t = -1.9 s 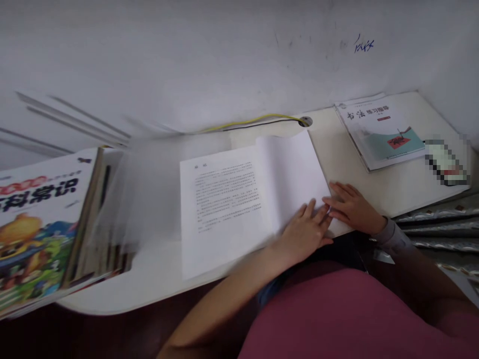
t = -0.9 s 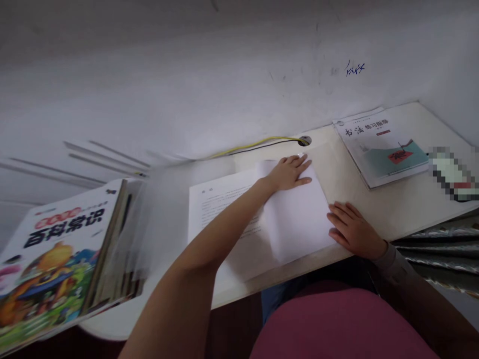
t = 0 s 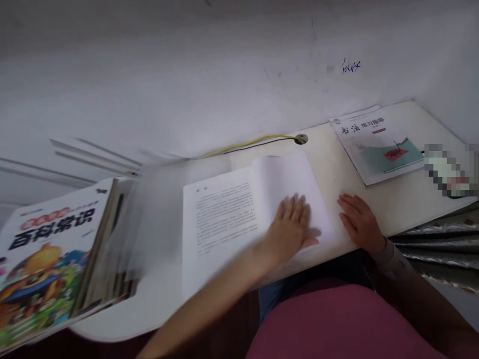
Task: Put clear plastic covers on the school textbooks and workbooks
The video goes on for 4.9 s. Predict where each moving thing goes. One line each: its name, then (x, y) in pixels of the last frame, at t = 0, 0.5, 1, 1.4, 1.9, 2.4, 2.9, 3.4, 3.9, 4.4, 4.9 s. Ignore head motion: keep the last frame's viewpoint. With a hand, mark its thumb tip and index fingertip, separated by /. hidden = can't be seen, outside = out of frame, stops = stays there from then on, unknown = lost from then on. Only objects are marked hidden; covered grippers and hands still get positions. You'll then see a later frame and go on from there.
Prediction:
world history atlas book with pink cover: (258, 219) (260, 220) (261, 219) (262, 221) (261, 220) (263, 219) (265, 217) (268, 215) (271, 214) (275, 213) (276, 212)
clear plastic book cover: (262, 222) (264, 223) (264, 222) (264, 223) (265, 223) (266, 222) (267, 220) (269, 218) (270, 217) stops
left hand: (317, 234)/(308, 203) (326, 237)/(314, 209) (330, 236)/(319, 208) (330, 238)/(318, 206) (323, 235)/(310, 206) unknown
right hand: (341, 217)/(334, 201) (340, 219)/(340, 199) (339, 220)/(340, 199) (342, 218)/(342, 198) (342, 217)/(342, 193) stops

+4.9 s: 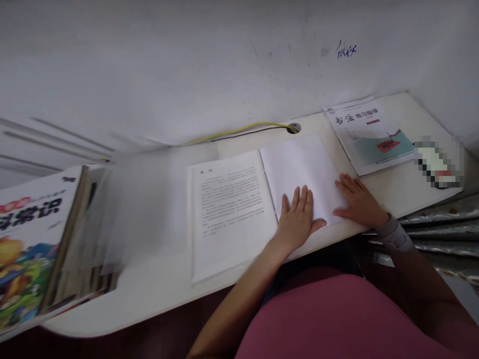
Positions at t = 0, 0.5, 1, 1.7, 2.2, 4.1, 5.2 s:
right hand: (332, 212)/(335, 183) (333, 212)/(334, 183) (333, 212)/(335, 182) (330, 222)/(325, 200) (329, 235)/(322, 209) (302, 227)/(299, 201) (274, 247)/(269, 223)

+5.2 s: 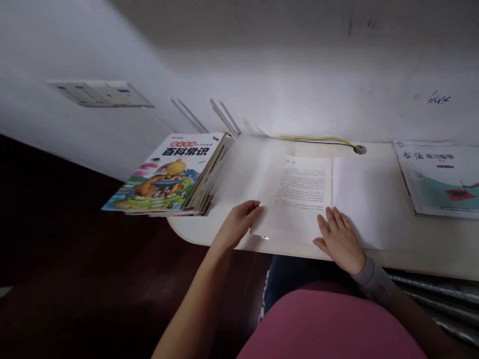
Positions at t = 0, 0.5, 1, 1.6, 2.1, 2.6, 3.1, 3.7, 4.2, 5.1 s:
world history atlas book with pink cover: (322, 197) (362, 181) (370, 199) (366, 201) (363, 202) (363, 200) (362, 199) (361, 199) (365, 197) (351, 199)
clear plastic book cover: (318, 201) (365, 179) (360, 192) (318, 196) (318, 196) (318, 196) (318, 196) (318, 196) (318, 196) (315, 202)
left hand: (267, 208)/(266, 210) (374, 198)/(366, 196) (355, 214)/(360, 197) (273, 207)/(269, 192) (339, 231)/(329, 205) (340, 231)/(330, 205) (349, 245)/(349, 220) (354, 244)/(356, 231) (358, 237)/(357, 212) (281, 221)/(289, 206)
right hand: (315, 240)/(318, 217) (382, 190)/(354, 187) (392, 205)/(386, 203) (394, 215)/(388, 206) (405, 213)/(402, 201) (409, 222)/(406, 206) (395, 237)/(395, 216) (403, 247)/(401, 228) (343, 259)/(359, 221) (307, 236)/(301, 216)

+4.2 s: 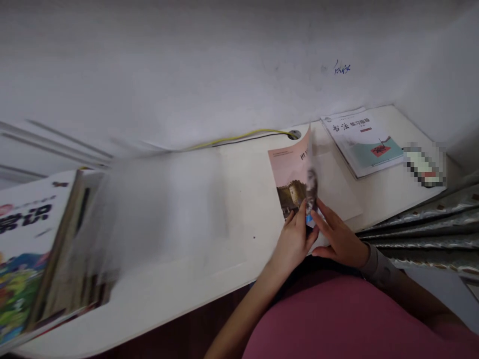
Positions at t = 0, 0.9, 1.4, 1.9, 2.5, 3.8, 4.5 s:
world history atlas book with pink cover: (311, 184) (300, 191) (298, 192) (296, 194) (296, 193) (290, 198) (291, 198)
clear plastic book cover: (266, 200) (267, 208) (264, 209) (260, 211) (260, 211) (253, 216) (252, 217)
left hand: (317, 225)/(309, 202) (232, 248)/(236, 227) (229, 252)/(232, 228) (240, 250)/(239, 227) (235, 246)/(239, 232) (225, 254)/(231, 240) (246, 268)/(239, 244)
right hand: (310, 254)/(312, 213) (270, 248)/(255, 231) (259, 261)/(247, 234) (266, 275)/(248, 244) (263, 279)/(247, 244) (256, 308)/(241, 261) (257, 271)/(246, 252)

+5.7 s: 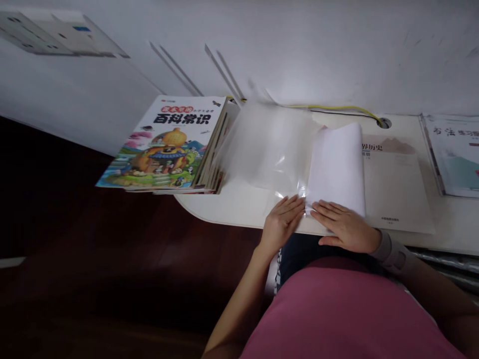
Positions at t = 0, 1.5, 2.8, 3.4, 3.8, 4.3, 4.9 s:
world history atlas book with pink cover: (365, 181) (361, 179) (363, 183) (360, 183) (359, 182) stops
clear plastic book cover: (314, 181) (320, 176) (348, 182) stops
left hand: (302, 214)/(309, 206) (344, 213)/(344, 201) (360, 204)/(345, 178) (360, 203)/(344, 178) (367, 207)/(344, 179) (360, 205)/(338, 177) (368, 214)/(348, 182)
right hand: (317, 245)/(310, 214) (327, 138)/(314, 134) (374, 178)/(374, 159) (375, 178)/(374, 161) (375, 179)/(374, 160) (374, 179)/(374, 161) (377, 214)/(373, 196)

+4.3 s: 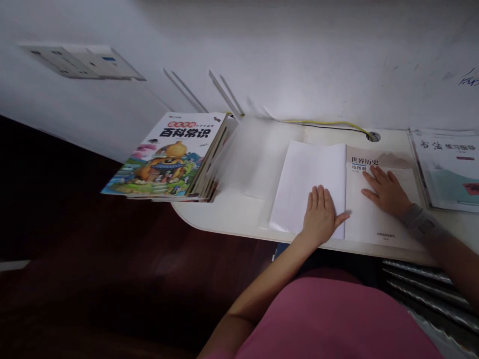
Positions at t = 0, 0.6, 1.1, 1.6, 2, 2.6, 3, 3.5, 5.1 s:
world history atlas book with pink cover: (346, 193) (344, 192) (344, 193) (345, 193) (344, 193) (343, 193) (344, 192) (341, 196) (376, 192)
clear plastic book cover: (328, 190) (328, 190) (328, 190) (328, 190) (328, 190) (328, 190) (334, 194) (314, 196) (395, 204)
left hand: (348, 216)/(328, 188) (355, 226)/(337, 194) (355, 227)/(334, 197) (355, 186)/(334, 162) (354, 173)/(332, 157) (348, 175)/(331, 158) (291, 206)/(269, 191) (295, 218)/(274, 198) (392, 233)/(399, 217)
right hand: (364, 190)/(364, 173) (365, 227)/(362, 207) (365, 226)/(362, 206) (365, 226)/(362, 208) (365, 226)/(362, 207) (365, 226)/(363, 208) (337, 217)/(326, 198) (278, 206)/(268, 187) (362, 99)/(359, 107)

